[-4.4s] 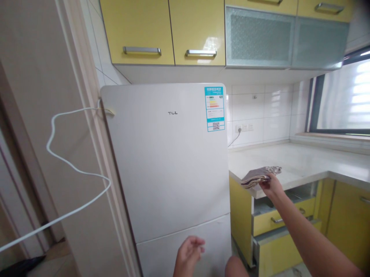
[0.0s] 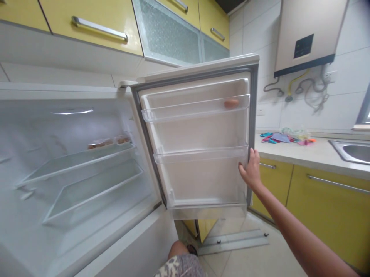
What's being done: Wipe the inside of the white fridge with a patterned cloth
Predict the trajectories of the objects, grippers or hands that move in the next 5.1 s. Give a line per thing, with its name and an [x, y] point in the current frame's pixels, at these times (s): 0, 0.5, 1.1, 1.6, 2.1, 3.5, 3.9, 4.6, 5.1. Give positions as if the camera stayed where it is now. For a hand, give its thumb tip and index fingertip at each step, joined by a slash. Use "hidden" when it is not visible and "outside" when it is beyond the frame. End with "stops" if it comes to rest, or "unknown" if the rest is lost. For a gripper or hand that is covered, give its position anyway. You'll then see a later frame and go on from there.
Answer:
brown patterned cloth: hidden hidden [182, 213] [205, 212] [187, 210] [181, 210] [199, 208] [221, 195] [184, 204]
white fridge door: [199, 146] [198, 144] [200, 141] [202, 142] [204, 140] stops
right hand: [240, 163]/[251, 149] [237, 161]/[243, 146] [227, 209]/[220, 201] [215, 203]/[211, 196] [180, 216]/[181, 206] [175, 212]/[173, 208] [196, 215]/[189, 204] [217, 191]/[212, 185] [178, 202]/[173, 200]

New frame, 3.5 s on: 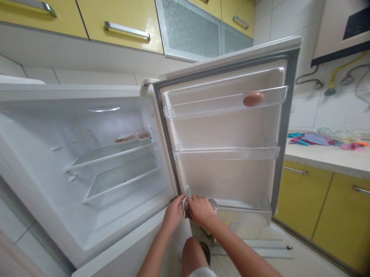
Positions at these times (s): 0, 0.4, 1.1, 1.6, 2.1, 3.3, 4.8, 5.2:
brown patterned cloth: [197, 206] [215, 206] [239, 196] [199, 200] [232, 207] [203, 200] [243, 209] [203, 205]
left hand: [179, 205]/[186, 196] [185, 207]/[190, 201] [188, 204]/[192, 203] [187, 205]/[192, 202] [184, 207]/[189, 204] [182, 209]/[186, 206] [186, 207]/[190, 206] [186, 206]/[191, 205]
right hand: [191, 207]/[189, 203] [212, 213]/[205, 201] [235, 191]/[229, 185] [194, 198]/[189, 195] [234, 211]/[226, 207] [196, 191]/[195, 191] [233, 205]/[236, 210] [198, 203]/[198, 204]

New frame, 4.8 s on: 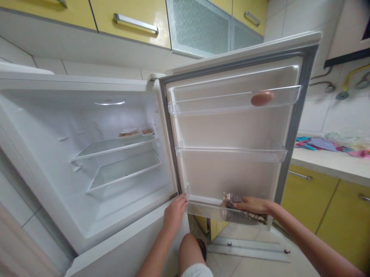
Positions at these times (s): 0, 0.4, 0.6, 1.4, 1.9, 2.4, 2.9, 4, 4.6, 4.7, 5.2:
brown patterned cloth: [243, 210] [203, 203] [201, 202] [236, 203] [191, 193] [191, 202] [221, 213] [247, 215] [200, 214] [220, 217] [258, 193]
left hand: [186, 203]/[190, 203] [186, 203]/[190, 202] [186, 204]/[190, 202] [187, 202]/[191, 202] [187, 203]/[189, 196] [179, 215]/[180, 217] [192, 202]/[197, 199] stops
right hand: [233, 205]/[236, 210] [198, 200]/[198, 202] [198, 202]/[197, 202] [239, 208]/[235, 204] [193, 197]/[194, 194] [183, 222]/[182, 216] [227, 230]/[214, 224] [256, 212]/[250, 207] [200, 210]/[191, 212] [232, 213]/[227, 212] [242, 198]/[241, 191]

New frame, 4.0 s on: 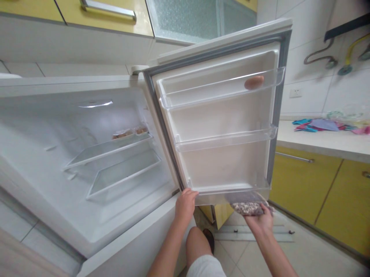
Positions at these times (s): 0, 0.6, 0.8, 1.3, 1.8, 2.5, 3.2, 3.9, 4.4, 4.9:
brown patterned cloth: [250, 205] [202, 209] [222, 210] [259, 182] [212, 188] [225, 174] [237, 160] [242, 176] [230, 177] [201, 164]
right hand: [258, 201]/[252, 196] [201, 205]/[192, 207] [234, 205]/[229, 204] [243, 189]/[241, 182] [207, 175]/[209, 170] unknown

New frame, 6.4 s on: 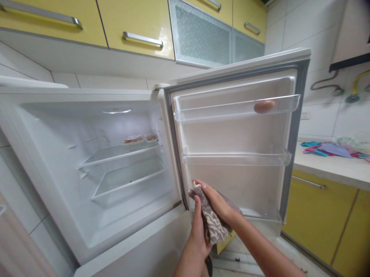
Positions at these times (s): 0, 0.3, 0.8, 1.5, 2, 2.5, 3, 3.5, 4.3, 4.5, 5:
brown patterned cloth: [209, 215] [212, 223] [184, 152] [229, 157] [202, 158] [245, 157] [268, 157] [209, 157] [206, 144] [209, 149] [207, 149]
left hand: [198, 195]/[215, 193] [207, 208]/[214, 206] [191, 170]/[190, 155] [237, 170]/[241, 148] [210, 160]/[203, 154] [245, 166]/[245, 153] [270, 165]/[269, 153] [211, 164]/[211, 155] [200, 144]/[208, 139] [203, 149]/[209, 149] [199, 150]/[203, 151]
right hand: [204, 184]/[194, 182] [202, 194]/[197, 183] [262, 163]/[257, 154] [268, 162]/[257, 152] [268, 164]/[259, 153] unknown

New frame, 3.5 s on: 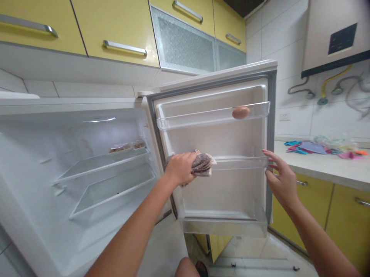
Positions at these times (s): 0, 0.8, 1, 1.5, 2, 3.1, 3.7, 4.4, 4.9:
brown patterned cloth: [194, 164] [192, 151] [195, 156] [193, 156] [243, 152] hidden [244, 156] [179, 166] [161, 172]
left hand: [197, 171]/[197, 162] [185, 151]/[193, 146] [188, 157]/[195, 156] [184, 158]/[189, 158] [238, 157]/[240, 155] unknown

